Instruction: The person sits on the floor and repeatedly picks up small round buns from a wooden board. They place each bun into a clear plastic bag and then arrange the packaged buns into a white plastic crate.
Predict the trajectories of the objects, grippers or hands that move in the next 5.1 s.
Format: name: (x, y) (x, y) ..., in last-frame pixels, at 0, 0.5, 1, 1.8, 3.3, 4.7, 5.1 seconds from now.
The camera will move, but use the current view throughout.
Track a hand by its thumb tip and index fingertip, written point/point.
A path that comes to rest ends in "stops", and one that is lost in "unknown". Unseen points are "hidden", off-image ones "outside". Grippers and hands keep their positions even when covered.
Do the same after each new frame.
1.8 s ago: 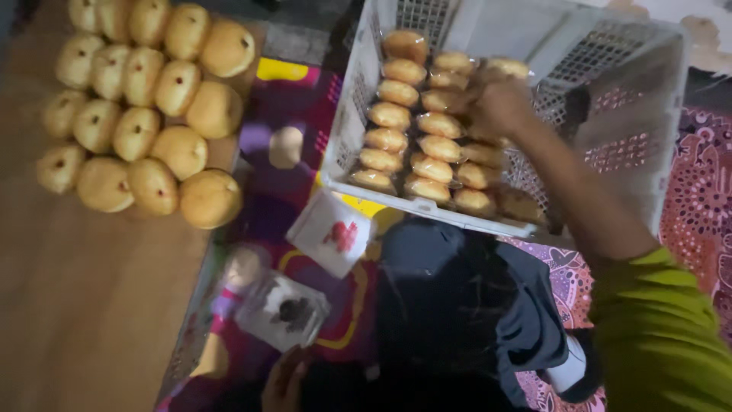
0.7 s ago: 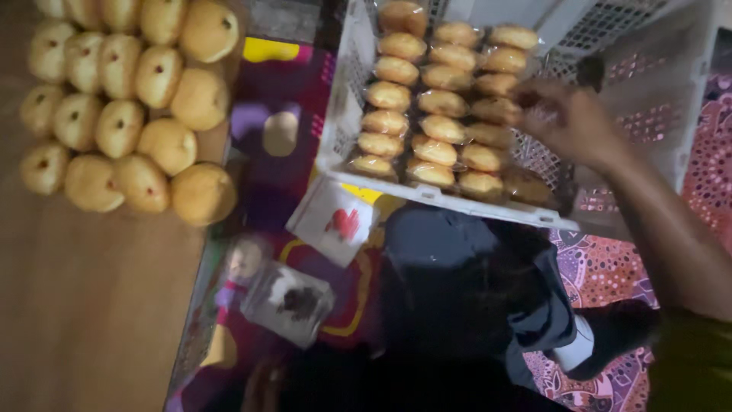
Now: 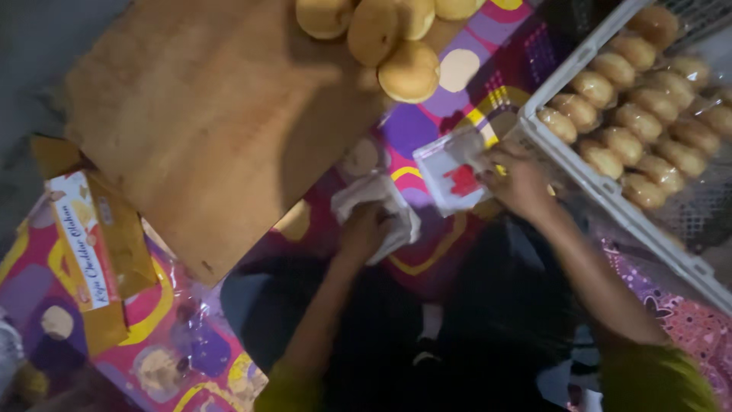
round golden bun: (408, 71) (408, 71) (408, 71) (424, 211) (465, 377) outside (699, 263)
clear plastic bag with red logo: hidden (441, 175) (390, 184) (387, 176) (466, 372) outside (696, 263)
left hand: (393, 219)/(383, 209) (438, 179)/(414, 143) (352, 177)/(365, 166) (386, 191)/(400, 173) (496, 394)/(515, 388) (460, 372)/(471, 347) (398, 314)/(398, 295)
right hand: (487, 177)/(484, 159) (429, 177)/(427, 162) (418, 233)/(401, 199) (424, 255)/(499, 162) (526, 365)/(519, 309) outside (684, 274)/(689, 239)

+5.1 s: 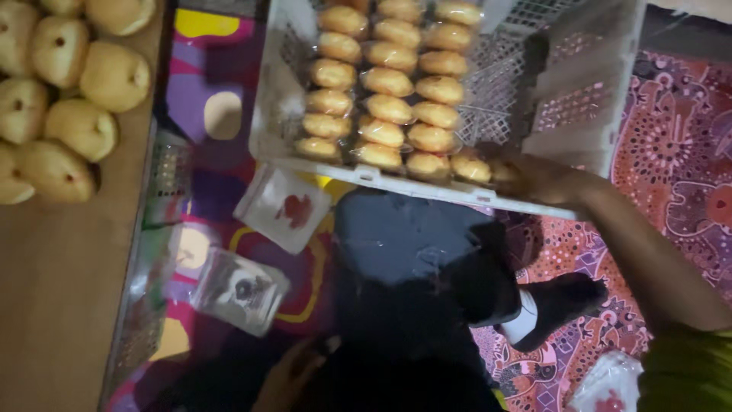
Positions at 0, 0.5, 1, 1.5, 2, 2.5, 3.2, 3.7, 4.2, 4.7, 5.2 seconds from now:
round golden bun: (57, 172) (57, 172) (57, 172) (57, 172) (55, 164) (223, 307) (281, 343) outside (369, 374) (371, 270) (487, 236)
clear plastic bag with red logo: (284, 207) (284, 207) (287, 215) (212, 255) (117, 283) (186, 290) (267, 338) outside (372, 379) (373, 272) (487, 236)
left hand: (319, 361)/(316, 340) (282, 310)/(278, 294) (299, 231)/(247, 207) (210, 295)/(204, 278) (74, 324)/(84, 291) (161, 323)/(172, 292) (233, 368)/(229, 336) outside (334, 357)/(357, 351) (350, 305)/(345, 300) (366, 324)/(362, 286)
right hand: (496, 190)/(486, 156) (433, 173)/(429, 152) (275, 216)/(278, 207) (239, 286)/(222, 277) (82, 206)/(6, 116) (231, 334)/(207, 255) (254, 328)/(245, 314) (383, 282)/(360, 254) (377, 396)/(354, 347) (420, 276)/(415, 272) (490, 260)/(486, 215)

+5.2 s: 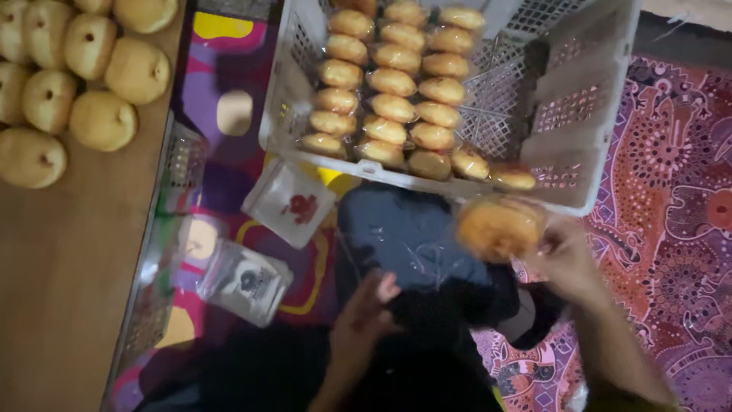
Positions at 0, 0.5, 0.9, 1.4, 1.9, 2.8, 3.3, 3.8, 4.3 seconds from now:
round golden bun: (499, 228) (476, 132) (468, 140) stops
round golden bun: outside outside outside outside outside (148, 316) (175, 340) (195, 332) (257, 372)
clear plastic bag with red logo: (499, 228) (476, 132) (469, 140) stops
clear plastic bag with red logo: (291, 203) (291, 203) (291, 203) (291, 217) (211, 269) (93, 299) (145, 324) (199, 321) (249, 354)
left hand: (381, 312)/(376, 277) (290, 302)/(292, 287) (280, 278)/(280, 264) (296, 238)/(248, 211) (185, 294)/(187, 275) (68, 321)/(86, 292) (154, 359)/(165, 314) (214, 322)/(225, 291) (234, 334)/(248, 313)
right hand: (504, 248)/(499, 205) (480, 150)/(474, 119) (431, 162)/(423, 144) (281, 217)/(277, 210) (246, 295)/(218, 297) (185, 318)/(143, 232) (217, 359)/(242, 281) (240, 354)/(235, 280) (232, 346)/(214, 339)

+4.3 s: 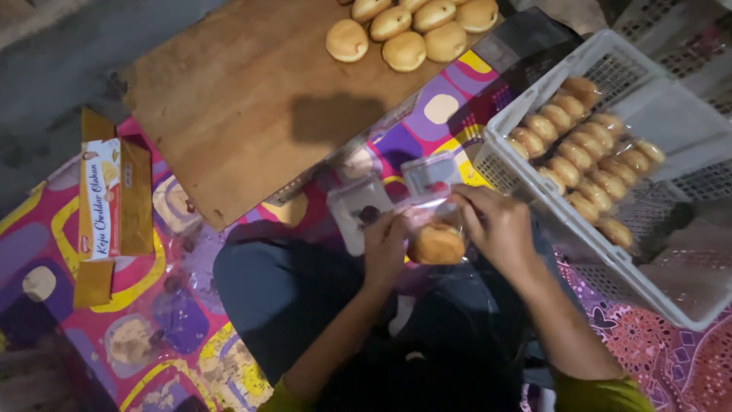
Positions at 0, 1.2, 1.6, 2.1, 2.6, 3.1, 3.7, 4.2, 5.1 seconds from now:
round golden bun: (437, 244) (526, 293) (518, 279) (501, 251) (533, 285) (631, 207) (642, 216) stops
round golden bun: (347, 40) (347, 40) (347, 40) (347, 40) (347, 40) (347, 40) (347, 40) (347, 40) (394, 153)
clear plastic bag with red logo: (435, 231) (524, 292) (517, 281) (501, 253) (530, 286) (631, 207) (642, 216) stops
clear plastic bag with red logo: hidden (451, 177) (451, 177) (451, 177) (451, 177) (451, 177) (425, 190) (391, 156) (351, 143)
left hand: (410, 221)/(419, 218) (422, 184)/(428, 193) (511, 242)/(514, 236) (476, 256)/(473, 256) (497, 298)/(501, 294) (394, 255)/(391, 246) (434, 210)/(413, 172) (378, 169)/(385, 166) (340, 143)/(352, 133)
right hand: (462, 207)/(455, 196) (533, 303)/(532, 265) (527, 279)/(527, 259) (535, 275)/(533, 271) (560, 292)/(556, 269) (644, 218)/(642, 207) (429, 190)/(429, 181) (419, 196)/(402, 178) (400, 177)/(443, 112)

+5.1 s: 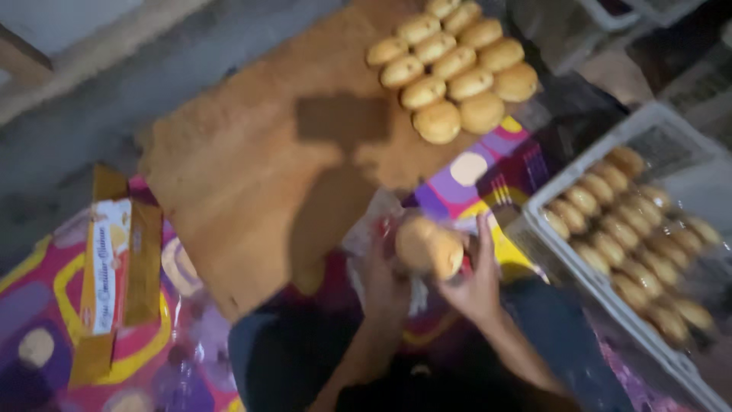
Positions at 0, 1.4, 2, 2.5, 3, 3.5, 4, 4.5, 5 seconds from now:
round golden bun: (429, 248) (446, 360) (411, 409) (517, 370) (539, 390) outside (710, 284) (713, 300) (713, 300)
clear plastic bag with red logo: (383, 235) (440, 359) outside (519, 373) (542, 394) outside (710, 284) (713, 300) (713, 300)
left hand: (369, 229)/(382, 216) (424, 328)/(435, 320) (419, 395)/(436, 383) (508, 352)/(511, 343) (521, 400)/(518, 392) (464, 354)/(466, 339) (420, 305)/(417, 298) (466, 290)/(442, 247) (387, 309)/(360, 264)
right hand: (434, 273)/(485, 214) (465, 353)/(458, 333) (474, 390)/(456, 329) (572, 352)/(549, 343) outside/(578, 394) outside (661, 274)/(675, 263) (457, 264)/(456, 258) (372, 283)/(367, 271)

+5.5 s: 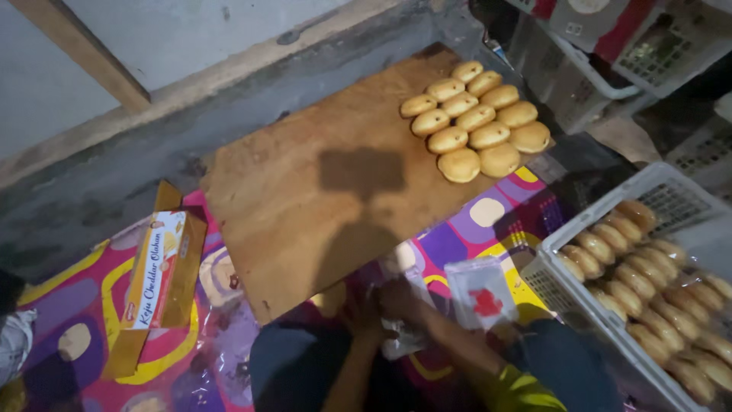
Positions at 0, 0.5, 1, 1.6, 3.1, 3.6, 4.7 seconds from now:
round golden bun: (447, 140) (447, 140) (447, 140) (447, 140) (438, 312) (444, 302) outside
clear plastic bag with dark logo: (400, 320) (405, 316) (362, 279) (264, 306) (392, 285) (440, 307) outside
wooden board: (349, 183) (349, 183) (349, 183) (360, 187) (286, 253) stops
left hand: (397, 341)/(376, 290) (402, 331)/(399, 319) (347, 270)/(365, 265) (242, 289)/(248, 286) (369, 266)/(383, 261) (437, 299)/(444, 285) outside
right hand: (381, 311)/(384, 305) (413, 305)/(413, 301) (448, 229)/(467, 203) (528, 174)/(515, 177) (440, 345)/(502, 298) (482, 339)/(526, 307) outside

